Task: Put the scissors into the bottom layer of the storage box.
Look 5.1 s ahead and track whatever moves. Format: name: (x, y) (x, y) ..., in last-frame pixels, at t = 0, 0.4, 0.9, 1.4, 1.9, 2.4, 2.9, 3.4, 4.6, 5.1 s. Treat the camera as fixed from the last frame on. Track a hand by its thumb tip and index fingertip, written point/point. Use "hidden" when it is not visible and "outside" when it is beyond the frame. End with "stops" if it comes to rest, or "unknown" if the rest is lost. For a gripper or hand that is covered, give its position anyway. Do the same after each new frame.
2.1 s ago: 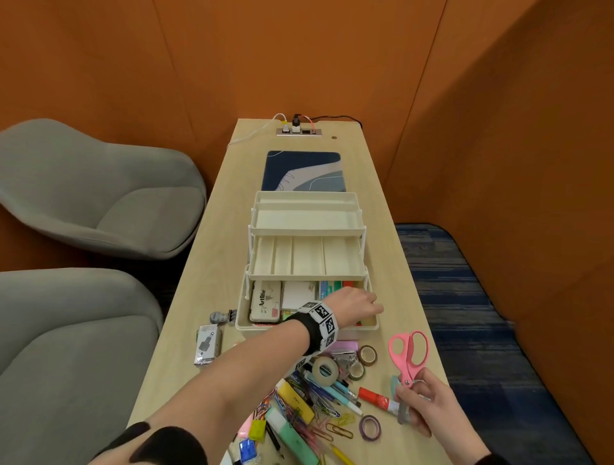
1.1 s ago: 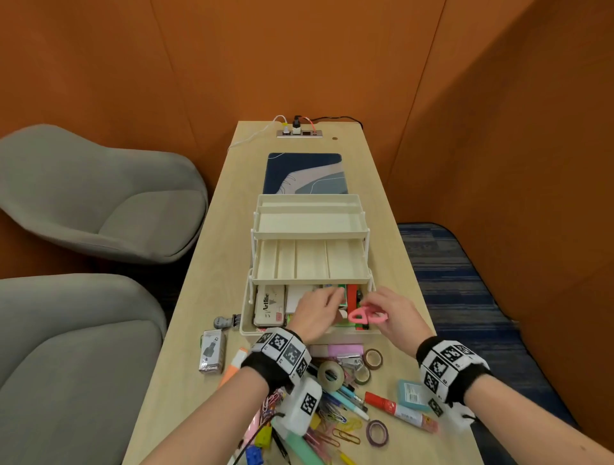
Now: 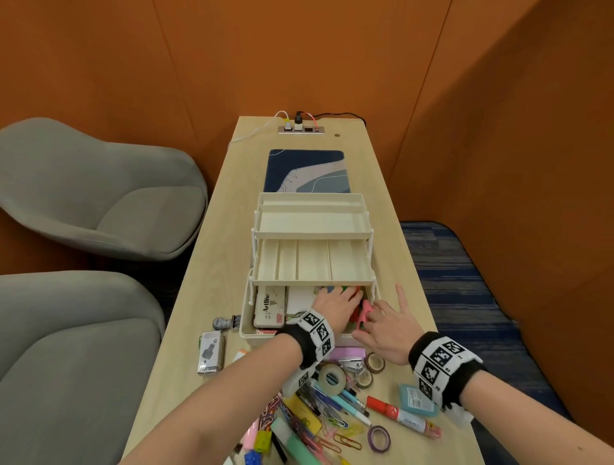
left hand: (349, 315)/(360, 284) (348, 316)/(358, 284) (340, 317)/(356, 287) (334, 317)/(356, 290) (334, 317)/(355, 294) (336, 315)/(354, 290) (336, 316)/(355, 289) (332, 317)/(355, 289) (330, 318)/(333, 305) (345, 320)/(330, 309)
right hand: (349, 333)/(365, 324) (351, 322)/(364, 317) (349, 321)/(364, 318) (373, 316)/(372, 313) (353, 321)/(349, 324) (351, 321)/(348, 320) (370, 334)/(362, 319) (362, 320)/(350, 315) (363, 310)/(370, 307) (349, 308)/(343, 308)

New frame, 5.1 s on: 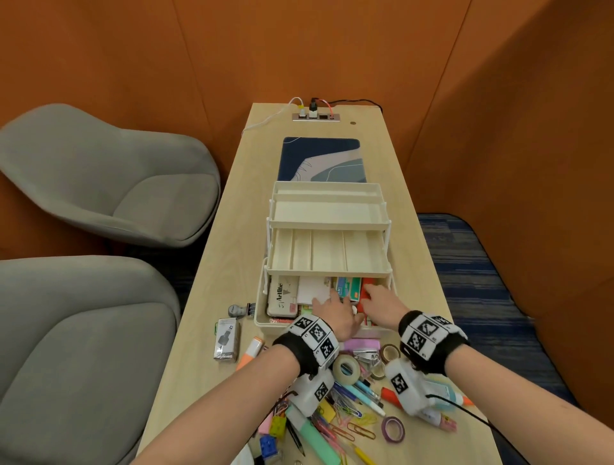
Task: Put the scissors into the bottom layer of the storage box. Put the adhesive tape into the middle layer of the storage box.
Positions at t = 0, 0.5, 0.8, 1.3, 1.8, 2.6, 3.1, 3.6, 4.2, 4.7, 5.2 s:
left hand: (361, 311)/(345, 299) (325, 321)/(322, 291) (317, 322)/(321, 293) (317, 318)/(321, 291) (352, 309)/(355, 292) (366, 312)/(348, 321) (358, 305)/(347, 308) (364, 310)/(374, 288) (355, 304)/(373, 283) (356, 306)/(357, 306) (233, 434)/(231, 447)
right hand: (365, 299)/(359, 299) (345, 297)/(338, 280) (346, 300)/(338, 288) (334, 303)/(329, 290) (365, 301)/(361, 300) (389, 294)/(375, 291) (375, 309)/(374, 308) (362, 313)/(367, 313) (393, 294)/(381, 293) (452, 366)/(437, 353) (405, 460)/(388, 461)

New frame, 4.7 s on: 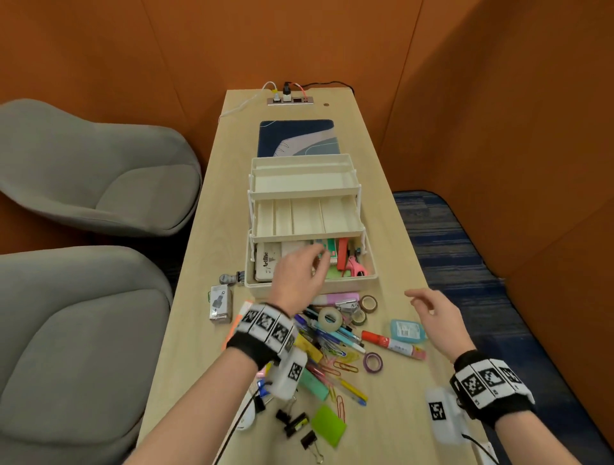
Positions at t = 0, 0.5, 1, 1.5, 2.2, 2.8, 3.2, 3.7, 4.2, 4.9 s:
clear tape roll: (330, 318) (330, 318) (328, 318) (347, 318) (369, 304) (369, 308) (396, 309) (383, 284) (341, 219) (369, 225)
brown tape roll: (368, 304) (368, 304) (368, 304) (368, 304) hidden hidden (392, 297) (376, 273) (361, 249) (341, 218)
purple tape roll: (372, 362) (372, 362) (372, 362) (372, 362) (372, 362) (372, 362) (367, 348) (360, 329) (352, 309) hidden
left hand: (331, 252)/(333, 255) (232, 374)/(232, 384) (247, 361)/(248, 366) (305, 337)/(304, 338) (354, 320)/(355, 322) (356, 333)/(344, 331) (377, 376)/(381, 364) (363, 367)/(369, 360) (344, 316)/(348, 314) (333, 211)/(337, 206)
right hand: (417, 299)/(404, 291) (382, 382)/(368, 383) (338, 337)/(329, 331) (342, 329)/(347, 324) (369, 303)/(375, 301) (370, 307)/(370, 300) (395, 306)/(396, 306) (381, 282)/(380, 279) (343, 215)/(344, 212) (372, 223)/(377, 225)

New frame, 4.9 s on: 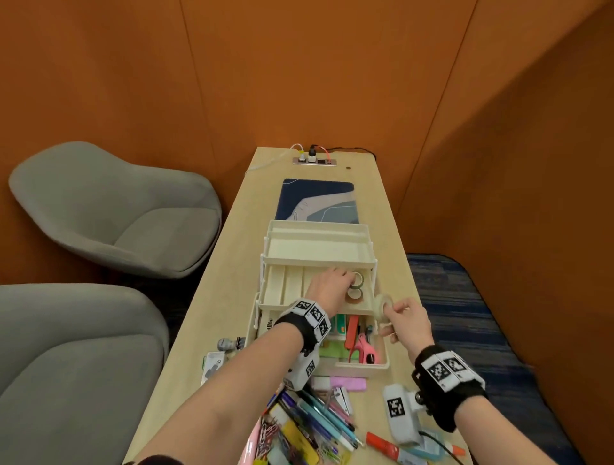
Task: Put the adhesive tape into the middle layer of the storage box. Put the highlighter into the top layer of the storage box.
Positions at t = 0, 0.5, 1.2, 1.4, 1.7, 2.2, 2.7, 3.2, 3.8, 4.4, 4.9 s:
clear tape roll: (384, 307) (367, 284) (346, 279) stops
dark green tape roll: (356, 279) (357, 284) (358, 292) (358, 295) (360, 284) (360, 288) (362, 284) (361, 285) (360, 286) stops
left hand: (346, 287)/(351, 280) (339, 304)/(354, 298) (336, 306)/(356, 294) (342, 300)/(358, 286) (348, 297)/(369, 277) (347, 296)/(354, 286) (349, 293)/(355, 274) (338, 284)/(346, 282) (343, 291)/(349, 288) (274, 333)/(275, 333) (207, 448)/(208, 451)
right hand: (387, 305)/(392, 308) (373, 282)/(373, 279) (361, 283)/(348, 273) (364, 305)/(354, 293) (359, 292)/(362, 286) (360, 299)/(364, 294) (360, 290)/(361, 286) (358, 283)/(354, 280) (355, 296)/(350, 298) (365, 358)/(356, 351) (331, 456)/(322, 463)

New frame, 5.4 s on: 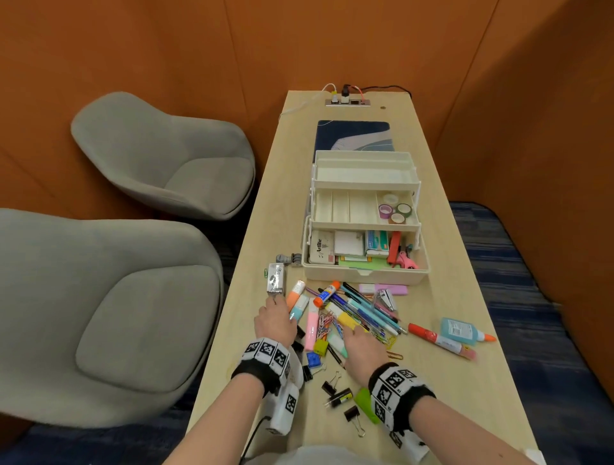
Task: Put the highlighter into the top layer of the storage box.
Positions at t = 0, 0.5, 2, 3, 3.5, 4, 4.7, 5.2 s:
orange highlighter: (295, 294) (298, 293) (333, 292) (335, 289) (336, 287) (329, 292) (318, 282) (302, 203)
light blue highlighter: (299, 308) (305, 303) (338, 302) (342, 299) (342, 299) (338, 300) (323, 290) (307, 211)
pink highlighter: (312, 325) (312, 325) (433, 331) (390, 301) (378, 294) (367, 287) (391, 298) (414, 277)
mint green highlighter: (338, 343) (345, 303) (445, 316) (398, 301) (374, 287) (383, 288) (401, 297) (421, 261)
purple highlighter: (384, 289) (384, 289) (384, 289) (384, 289) (365, 288) (369, 288) (375, 289) (395, 262)
yellow highlighter: (343, 317) (343, 317) (343, 317) (356, 335) (360, 333) (347, 337) (336, 321) (323, 230)
left hand: (294, 315)/(283, 301) (304, 318)/(286, 300) (348, 312)/(321, 296) (346, 314)/(326, 301) (350, 311)/(329, 302) (344, 313)/(324, 304) (335, 298)/(328, 294) (327, 209)/(327, 222)
right hand: (346, 355)/(344, 328) (342, 310)/(338, 313) (420, 324)/(423, 326) (387, 308)/(389, 295) (381, 293)/(385, 291) (382, 296)/(392, 294) (380, 304)/(388, 309) (395, 262)/(393, 276)

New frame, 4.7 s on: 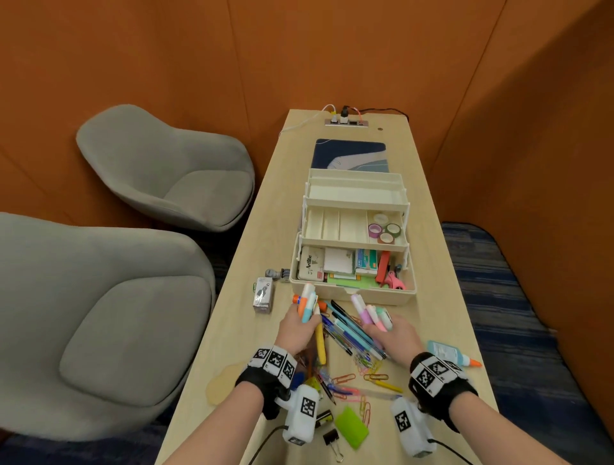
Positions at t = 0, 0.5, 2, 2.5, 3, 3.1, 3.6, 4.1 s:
orange highlighter: (304, 299) (290, 220) (316, 155) (324, 168) (329, 174) (326, 167) (314, 154) (313, 153)
light blue highlighter: (309, 307) (294, 229) (323, 162) (326, 179) (327, 184) (324, 178) (320, 161) (318, 174)
pink highlighter: (376, 318) (397, 298) (394, 169) (384, 160) (357, 181) (361, 190) (375, 194) (375, 194)
mint green highlighter: (385, 317) (404, 282) (402, 158) (383, 157) (370, 181) (370, 183) (394, 183) (375, 173)
purple highlighter: (361, 309) (379, 282) (376, 198) stops
yellow highlighter: (319, 339) (310, 244) (344, 166) (342, 176) stops
left hand: (320, 316)/(314, 312) (314, 227)/(314, 239) (334, 168)/(315, 167) (331, 184)/(316, 177) (333, 183)/(320, 181) (331, 177)/(318, 176) (318, 162)/(317, 167) (319, 165)/(320, 162)
right hand: (364, 324)/(372, 329) (379, 282)/(377, 296) (384, 166)/(384, 165) (379, 171)/(378, 160) (368, 188)/(368, 184) (369, 191)/(370, 191) (381, 176)/(382, 176) (373, 177)/(366, 167)

